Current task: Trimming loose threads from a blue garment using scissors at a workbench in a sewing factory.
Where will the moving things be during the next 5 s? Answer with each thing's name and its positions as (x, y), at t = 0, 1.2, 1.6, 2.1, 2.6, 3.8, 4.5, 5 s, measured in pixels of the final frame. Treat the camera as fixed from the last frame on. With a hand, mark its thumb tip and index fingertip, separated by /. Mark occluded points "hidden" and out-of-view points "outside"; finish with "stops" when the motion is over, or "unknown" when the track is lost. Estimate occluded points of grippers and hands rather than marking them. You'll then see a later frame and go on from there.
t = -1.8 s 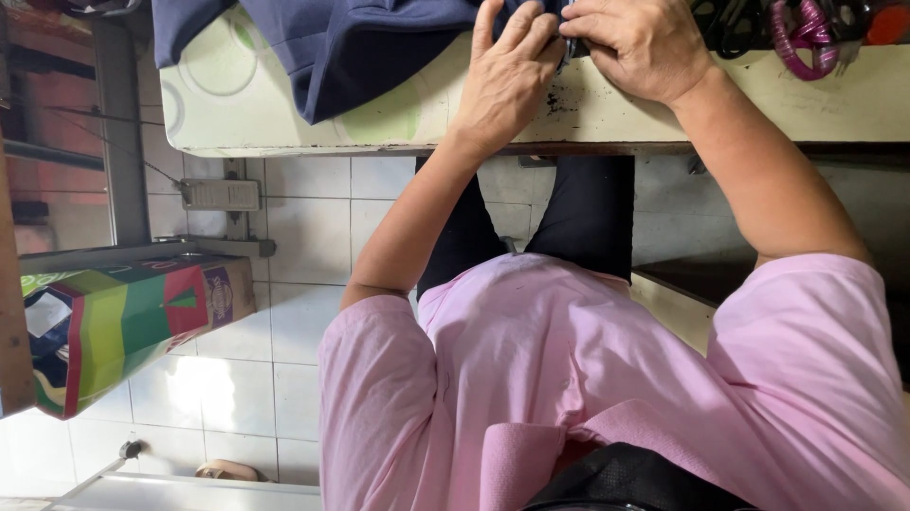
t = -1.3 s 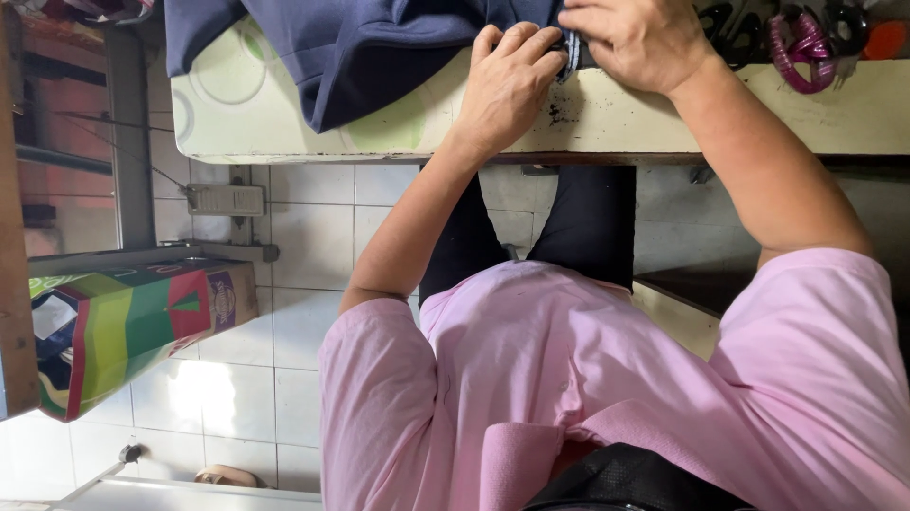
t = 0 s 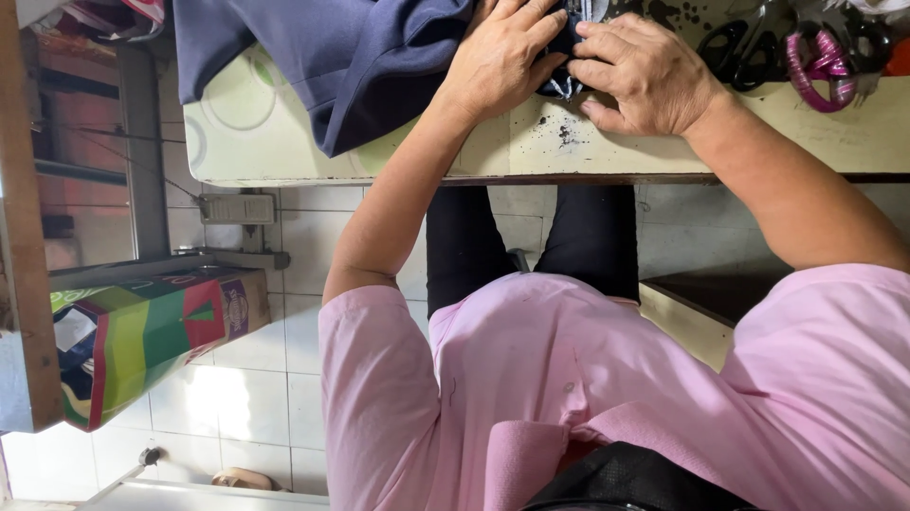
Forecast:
left hand: (561, 56)/(560, 19) (559, 50)/(562, 9) (558, 47)/(556, 32) (555, 37)/(554, 24) unknown
right hand: (582, 100)/(572, 69) (579, 104)/(571, 58) (582, 103)/(574, 57) (580, 105)/(574, 52) (586, 88)/(576, 41) (602, 57)/(568, 34) (595, 50)/(576, 41) (595, 53)/(576, 33)

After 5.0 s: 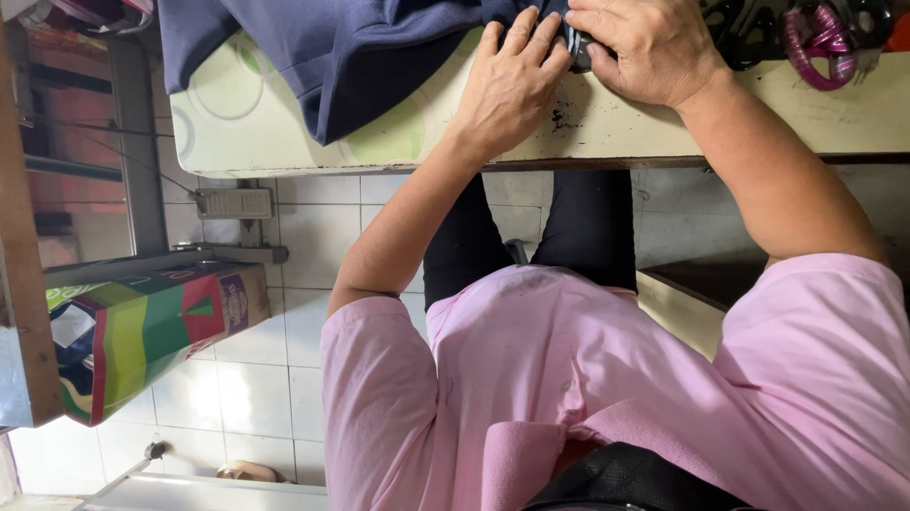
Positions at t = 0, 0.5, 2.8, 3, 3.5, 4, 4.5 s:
left hand: (554, 77)/(560, 50) (551, 69)/(559, 39) (536, 33)/(554, 34) (543, 34)/(563, 27) (533, 33)/(557, 32) (527, 36)/(558, 18) (518, 26)/(556, 6)

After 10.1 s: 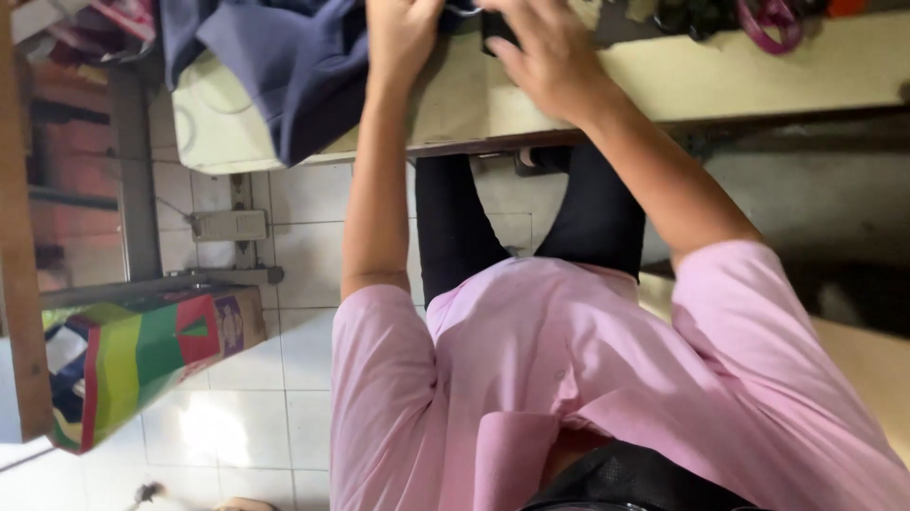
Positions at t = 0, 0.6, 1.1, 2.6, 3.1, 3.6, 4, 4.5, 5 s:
navy blue garment: (299, 64) (307, 70) (334, 78) (322, 84) (351, 80) (364, 87) (368, 90) (361, 90) (360, 87)
black-handled scissors: (691, 16) hidden hidden (487, 47) (522, 84) (532, 58) (528, 83) (542, 85) (546, 73)
right hand: (499, 42)/(487, 15) (492, 46)/(467, 46) (501, 24)/(475, 24) (503, 34)/(484, 36) (596, 23)/outside (597, 35)/(588, 9) (576, 42)/(567, 25) (584, 30)/(567, 12) (580, 33)/(566, 3)

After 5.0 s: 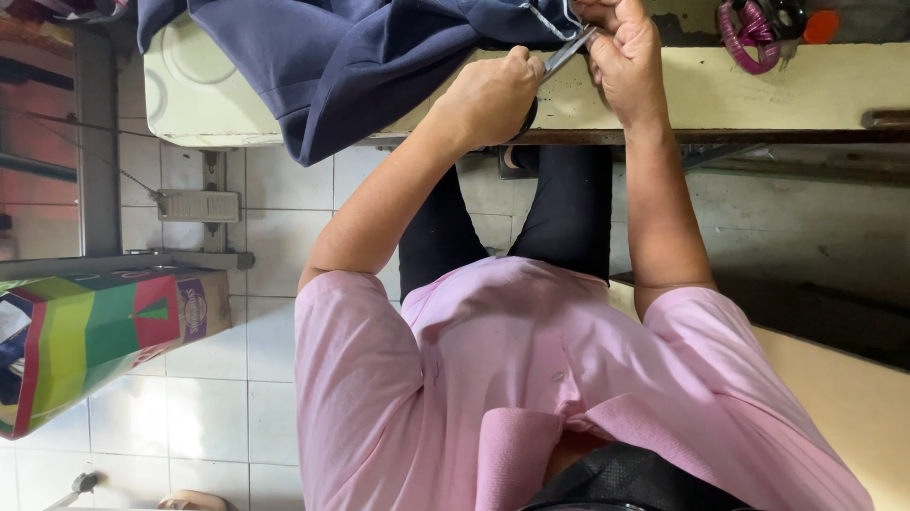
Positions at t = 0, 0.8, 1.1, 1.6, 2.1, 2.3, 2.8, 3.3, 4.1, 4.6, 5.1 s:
navy blue garment: (355, 64) (357, 65) (357, 65) (347, 67) (316, 64) (308, 70) (344, 71) (349, 87) (357, 90) (365, 89) (369, 86)
black-handled scissors: (547, 67) (586, 56) (658, 48) (651, 45) stops
left hand: (509, 88)/(523, 84) (550, 82)/(565, 77) (628, 67)/(651, 42) (529, 52)/(558, 21) (446, 34)/(427, 32) (428, 52)/(416, 34) unknown
right hand: (586, 27)/outside (635, 21)/outside (727, 46)/(760, 12) (645, 84)/(646, 76) (473, 55)/outside (458, 21)/(458, 7) (428, 16)/outside (454, 21)/(437, 8) (430, 35)/(445, 21) (452, 18)/outside unknown

